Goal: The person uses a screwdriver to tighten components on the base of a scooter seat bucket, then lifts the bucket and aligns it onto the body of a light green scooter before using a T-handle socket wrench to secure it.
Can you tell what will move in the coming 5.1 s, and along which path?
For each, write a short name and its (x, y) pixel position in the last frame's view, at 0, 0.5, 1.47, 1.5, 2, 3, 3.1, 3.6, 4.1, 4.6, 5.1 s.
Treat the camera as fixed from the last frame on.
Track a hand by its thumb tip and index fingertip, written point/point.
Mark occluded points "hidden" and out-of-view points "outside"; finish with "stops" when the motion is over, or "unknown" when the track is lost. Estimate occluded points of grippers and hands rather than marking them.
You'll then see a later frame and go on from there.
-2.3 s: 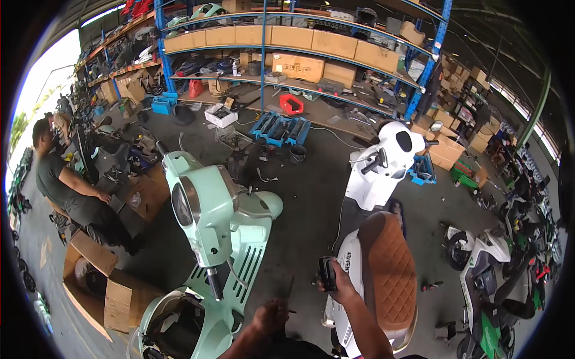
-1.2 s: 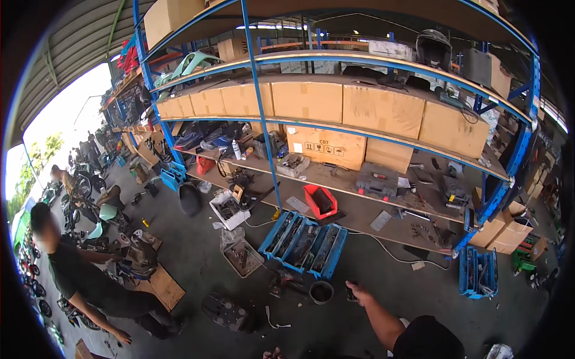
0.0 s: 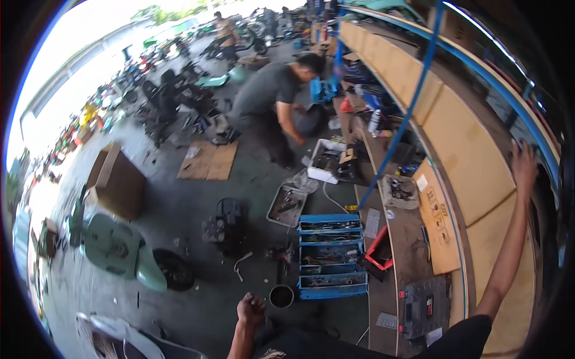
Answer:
long screwdriver with green and black handle: hidden hidden (294, 204) (294, 204) (300, 209) (255, 234) (254, 236) (254, 239) (234, 234) (228, 231) (220, 227)
left hand: (252, 296)/(250, 298) (224, 297)/(223, 295) (214, 251)/(216, 252) (218, 253)/(220, 254) (247, 262)/(251, 264) (251, 250)/(254, 249) (251, 249)/(253, 249) (247, 248)/(248, 247) (240, 246)/(242, 244) (239, 243)/(241, 240) (239, 243)/(240, 241)
right hand: (513, 145)/(523, 145) (316, 331)/(321, 326) (277, 254)/(279, 256) (280, 249)/(282, 251) (305, 226)/(311, 225) (270, 233)/(261, 231) (271, 238)/(262, 235) (274, 245)/(264, 241) (242, 243)/(251, 233) (240, 243)/(243, 237) (233, 243)/(231, 237)

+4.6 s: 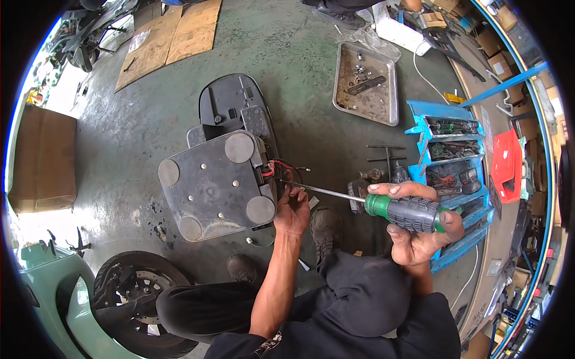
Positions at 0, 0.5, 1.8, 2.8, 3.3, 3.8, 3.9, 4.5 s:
long screwdriver with green and black handle: (373, 204) (351, 214) (290, 262) (298, 214) (245, 141) (255, 170) (260, 176) (269, 188)
black scooter seat bucket with seat and red cable: (226, 166) (226, 166) (226, 166) (216, 160) (215, 151) stops
left hand: (284, 185)/(284, 176) (283, 187)/(282, 178) (301, 212)/(301, 204) (241, 226)/(235, 227) (244, 188)/(243, 202) (250, 193)/(249, 208) (250, 193)/(250, 209) (251, 193)/(249, 202)
right hand: (384, 227)/(443, 212) (355, 242)/(373, 229) (283, 258)/(256, 227) (272, 218)/(266, 208) (258, 159)/(253, 150) (270, 167)/(266, 162) (270, 179)/(262, 173) (281, 179)/(269, 173)

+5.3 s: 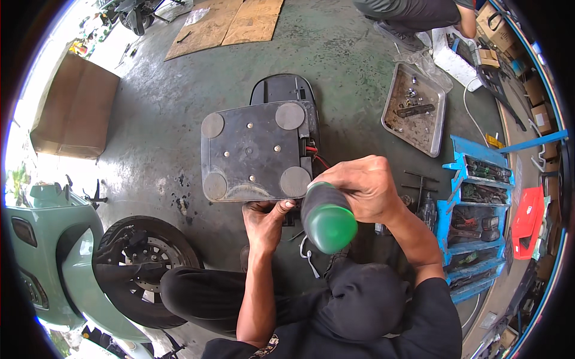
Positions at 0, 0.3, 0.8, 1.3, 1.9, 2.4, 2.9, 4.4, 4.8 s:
long screwdriver with green and black handle: (324, 203) (325, 202) (337, 198) (335, 194) (327, 204) (486, 133) (260, 138) (159, 177) (158, 233)
black scooter seat bucket with seat and red cable: (261, 146) (262, 146) (261, 147) (261, 147) (260, 149) (275, 154) stops
left hand: (293, 197)/(287, 193) (293, 199)/(288, 196) (294, 198)/(288, 192) (294, 200)/(289, 198) (294, 202)/(290, 198) (260, 250)/(256, 252) (191, 238)/(186, 224) (191, 199)/(195, 199) (194, 196)/(196, 192)
right hand: (324, 191)/(318, 184) (323, 193)/(312, 183) (327, 193)/(314, 183) (331, 186)/(316, 182) (326, 208)/(305, 177) (482, 173)/(449, 90) unknown

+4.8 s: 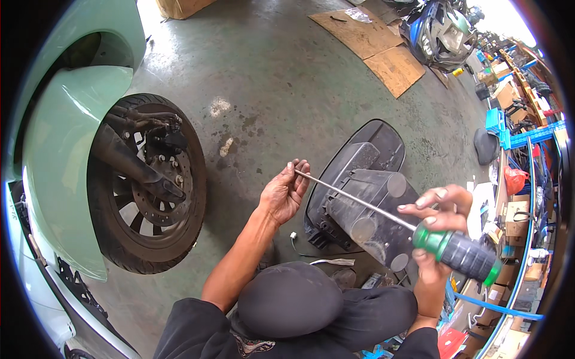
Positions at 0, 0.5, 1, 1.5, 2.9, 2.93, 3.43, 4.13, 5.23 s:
long screwdriver with green and black handle: (422, 236) (411, 250) (397, 243) (384, 235) (385, 230) (385, 229) (382, 230) (377, 221) (377, 218)
left hand: (292, 165)/(299, 165) (324, 187)/(327, 189) (321, 201)/(333, 199) (320, 204)/(334, 198) (317, 205)/(330, 192) (317, 205)/(330, 192) (345, 216)/(354, 200) (346, 212)/(354, 204) (345, 205)/(350, 201)
right hand: (420, 253)/(444, 208) (398, 263)/(437, 241) (392, 257)/(422, 235) (379, 248)/(405, 241) (379, 242)/(403, 224) (380, 241)/(405, 224) (372, 240)/(433, 215) (363, 227)/(365, 210) (363, 223)/(363, 203)

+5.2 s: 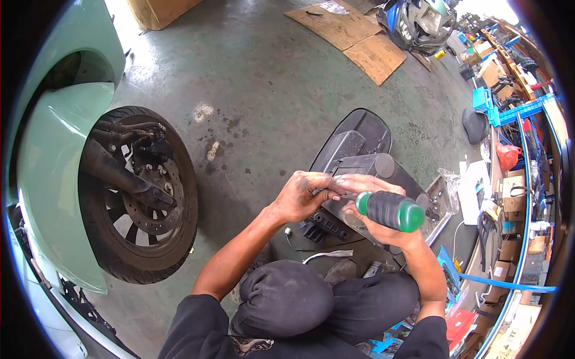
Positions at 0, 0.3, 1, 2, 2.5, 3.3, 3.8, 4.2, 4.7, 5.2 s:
long screwdriver with green and black handle: (366, 204) (363, 206) (360, 207) (371, 197) (369, 208) (448, 234) (412, 230) stops
black scooter seat bucket with seat and red cable: (362, 174) (362, 174) (362, 174) (354, 175) (363, 177) (346, 185) (336, 183) (365, 183) (360, 185) (359, 157)
left hand: (333, 194)/(337, 190) (338, 200)/(339, 190) (336, 205)/(339, 192) (345, 226)/(349, 176) (340, 228)/(348, 178) (293, 181)/(292, 183) (296, 171)/(291, 164) (374, 202)/(377, 160) (342, 176)/(325, 138) (255, 95)/(246, 97)
right hand: (351, 210)/(347, 190) (355, 211)/(349, 190) (379, 236)/(398, 175) (372, 235)/(411, 203) (362, 237)/(398, 221) (443, 238)/(445, 247) (404, 235)/(409, 235) (368, 206)/(367, 206) (369, 191)/(352, 197) (388, 173)/(369, 176)

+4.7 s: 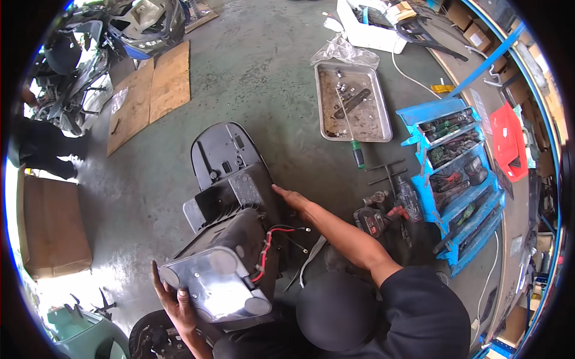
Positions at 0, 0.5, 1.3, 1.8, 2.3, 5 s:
black scooter seat bucket with seat and red cable: (229, 233) (199, 224) hidden hidden hidden hidden
left hand: (183, 291)/(165, 264) (130, 294)/(136, 284) unknown
right hand: (272, 186)/(278, 195) (246, 174)/(251, 183) unknown

